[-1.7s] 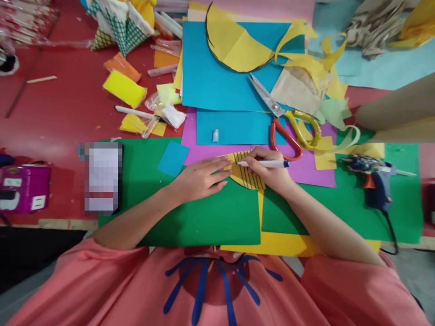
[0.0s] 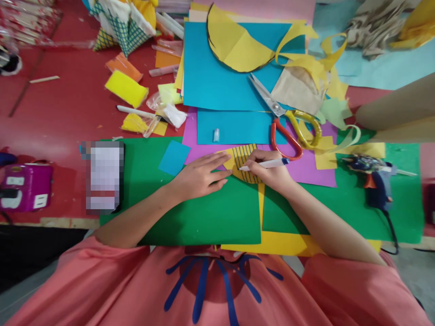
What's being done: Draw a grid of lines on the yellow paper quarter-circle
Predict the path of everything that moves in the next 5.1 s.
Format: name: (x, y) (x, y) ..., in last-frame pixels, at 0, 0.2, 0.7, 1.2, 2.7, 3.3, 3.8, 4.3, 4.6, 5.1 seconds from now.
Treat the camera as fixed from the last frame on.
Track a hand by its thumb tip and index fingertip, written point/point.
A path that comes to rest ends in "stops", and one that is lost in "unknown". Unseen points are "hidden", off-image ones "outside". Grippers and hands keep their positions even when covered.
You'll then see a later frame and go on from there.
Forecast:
white marker with blue end: (264, 165) (266, 164) (264, 167) (263, 169) (262, 159) (262, 159) (265, 161) (264, 162) (264, 163) (272, 165)
yellow lined paper quarter-circle: (248, 163) (248, 163) (248, 163) (248, 163) (251, 173) (252, 173) (252, 173) (251, 168) stops
right hand: (247, 163)/(250, 171) (249, 163)/(251, 172) (247, 165)/(253, 174) (246, 169)/(254, 179) (245, 154)/(243, 158) (245, 154)/(243, 158) (247, 158)/(247, 166) (245, 156)/(246, 163) (245, 158)/(247, 166) (252, 157)/(250, 166)

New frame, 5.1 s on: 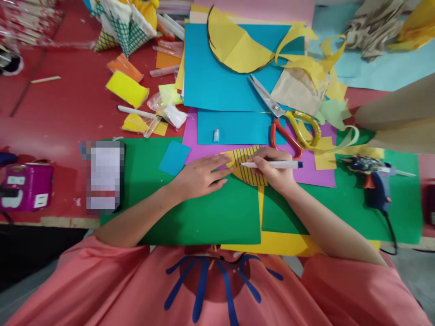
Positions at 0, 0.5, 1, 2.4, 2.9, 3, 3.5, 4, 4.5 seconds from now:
white marker with blue end: (272, 165) (263, 164) (264, 165) (280, 160) (266, 159) (265, 160) (262, 160) (274, 159) (263, 158)
right hand: (252, 158)/(250, 166) (245, 159)/(247, 167) (246, 161)/(248, 170) (260, 153)/(255, 161) (247, 152)/(245, 159) (246, 153)/(244, 158) (244, 154)/(242, 159) (255, 151)/(252, 156) (245, 153)/(245, 159)

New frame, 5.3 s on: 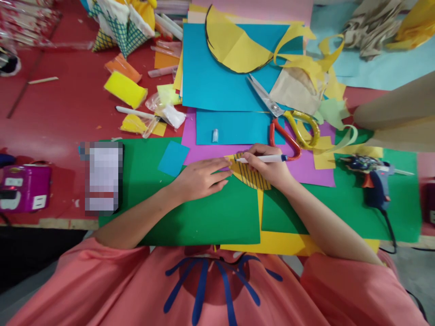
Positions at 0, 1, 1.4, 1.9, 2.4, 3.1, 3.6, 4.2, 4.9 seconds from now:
right hand: (243, 155)/(245, 162) (243, 156)/(246, 164) (245, 160)/(247, 169) (244, 162)/(249, 172) (244, 166)/(248, 176) (244, 154)/(244, 162) (244, 153)/(245, 163) (245, 153)/(246, 163) (245, 159)/(248, 167)

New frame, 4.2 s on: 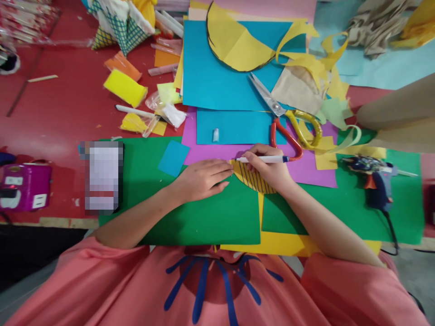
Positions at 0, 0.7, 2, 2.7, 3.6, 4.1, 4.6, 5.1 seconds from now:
right hand: (246, 153)/(247, 163) (245, 159)/(248, 167) (245, 163)/(248, 171) (245, 164)/(247, 174) (240, 155)/(239, 159) stops

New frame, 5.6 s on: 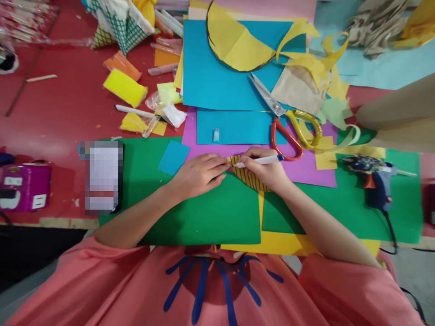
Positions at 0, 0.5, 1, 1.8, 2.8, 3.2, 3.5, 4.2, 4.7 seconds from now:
white marker with blue end: (259, 161) (258, 162) (267, 157) (267, 166) (269, 158) (266, 158) (267, 158) (273, 155) (265, 158)
yellow lined paper quarter-circle: (254, 172) (254, 172) (254, 172) (234, 172) (228, 185) (228, 185) (229, 185) (226, 182) (226, 181)
left hand: (224, 175)/(231, 167) (224, 175)/(230, 167) (224, 175)/(230, 167) (220, 171)/(228, 157) (224, 191)/(237, 178) (223, 190)/(237, 178) (223, 190)/(237, 179) (222, 186)/(236, 174) (222, 185)/(236, 173)
right hand: (240, 158)/(241, 166) (239, 160)/(241, 168) (248, 152)/(249, 161) (247, 160)/(239, 156) (248, 151)/(253, 164) (247, 153)/(252, 165) (250, 152)/(254, 164) (254, 147)/(252, 155) (247, 153)/(248, 160)

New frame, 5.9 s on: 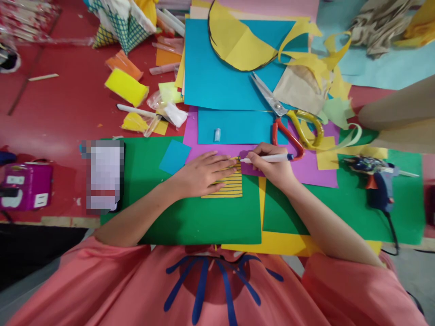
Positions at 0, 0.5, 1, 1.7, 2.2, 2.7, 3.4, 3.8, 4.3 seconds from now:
white marker with blue end: (267, 158) (266, 158) (266, 159) (266, 161) (266, 162) (272, 161) (265, 165) (266, 167) (264, 168)
yellow lined paper quarter-circle: (226, 179) (226, 176) (226, 176) (226, 172) (226, 172) (226, 169) stops
left hand: (224, 184)/(237, 171) (225, 180)/(236, 165) (224, 180)/(235, 165) (224, 176)/(234, 164) (224, 176)/(235, 165) (224, 179)/(234, 161) (222, 180)/(238, 179) stops
right hand: (247, 153)/(251, 161) (247, 152)/(251, 160) (246, 154)/(250, 162) (247, 155)/(250, 163) (246, 157)/(252, 167) (252, 155)/(257, 166) (245, 159)/(251, 169) (248, 162)/(255, 173) (247, 166)/(257, 175)

